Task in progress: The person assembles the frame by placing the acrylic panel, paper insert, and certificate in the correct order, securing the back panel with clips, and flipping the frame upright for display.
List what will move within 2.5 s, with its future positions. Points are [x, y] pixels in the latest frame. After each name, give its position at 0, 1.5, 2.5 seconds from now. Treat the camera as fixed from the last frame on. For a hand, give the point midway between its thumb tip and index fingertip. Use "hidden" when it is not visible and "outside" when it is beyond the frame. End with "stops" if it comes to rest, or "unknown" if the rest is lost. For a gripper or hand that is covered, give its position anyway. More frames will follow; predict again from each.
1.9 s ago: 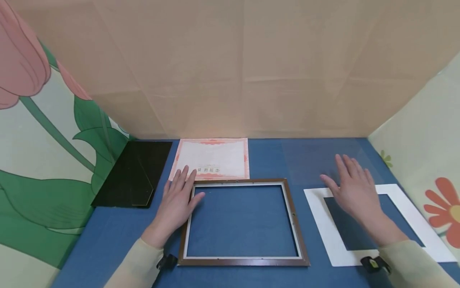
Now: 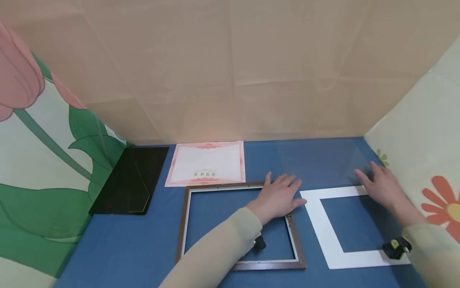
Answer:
right hand: [376, 166] [395, 165] [402, 165]

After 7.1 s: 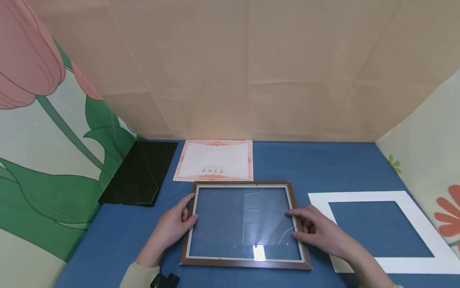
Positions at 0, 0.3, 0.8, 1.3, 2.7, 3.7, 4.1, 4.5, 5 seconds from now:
right hand: [296, 224] [295, 224] [296, 223] [297, 222] [363, 202] [388, 187] [387, 188] [385, 194] [387, 198]

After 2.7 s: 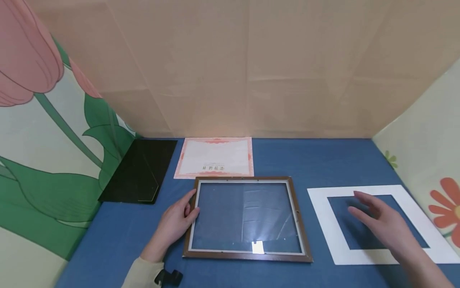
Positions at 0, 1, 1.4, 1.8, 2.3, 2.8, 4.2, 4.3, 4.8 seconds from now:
white paper mat insert: [378, 222] [378, 222] [378, 222] [379, 222] [379, 225] [370, 221] [366, 210] [366, 208] [367, 202]
right hand: [361, 197] [385, 182] [384, 182] [382, 189] [384, 193] [384, 193] [391, 186] [393, 185] [391, 180]

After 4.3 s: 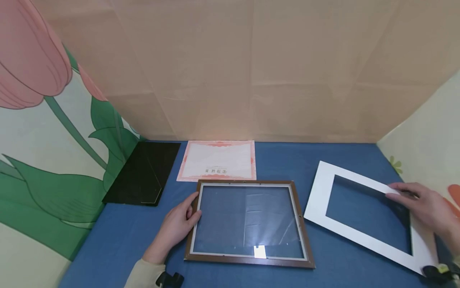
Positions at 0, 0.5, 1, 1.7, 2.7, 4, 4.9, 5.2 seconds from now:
white paper mat insert: [370, 214] [370, 208] [351, 208] [312, 206] [263, 212] [249, 210] [246, 216] [247, 216]
right hand: [398, 190] [396, 185] [375, 185] [336, 180] [287, 181] [307, 198] [300, 206] [301, 208]

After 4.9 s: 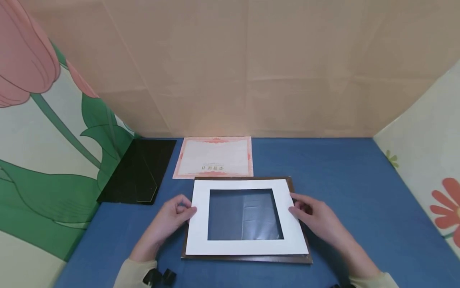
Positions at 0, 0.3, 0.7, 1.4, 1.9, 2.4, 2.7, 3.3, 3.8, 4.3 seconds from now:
left hand: [203, 209] [204, 210] [204, 209] [206, 210] [205, 201] [207, 198] [207, 198] [207, 198] [202, 194] [195, 175]
right hand: [298, 203] [298, 204] [296, 207] [296, 206] [295, 205] [293, 207] [294, 207] [295, 208] [301, 191] [289, 167]

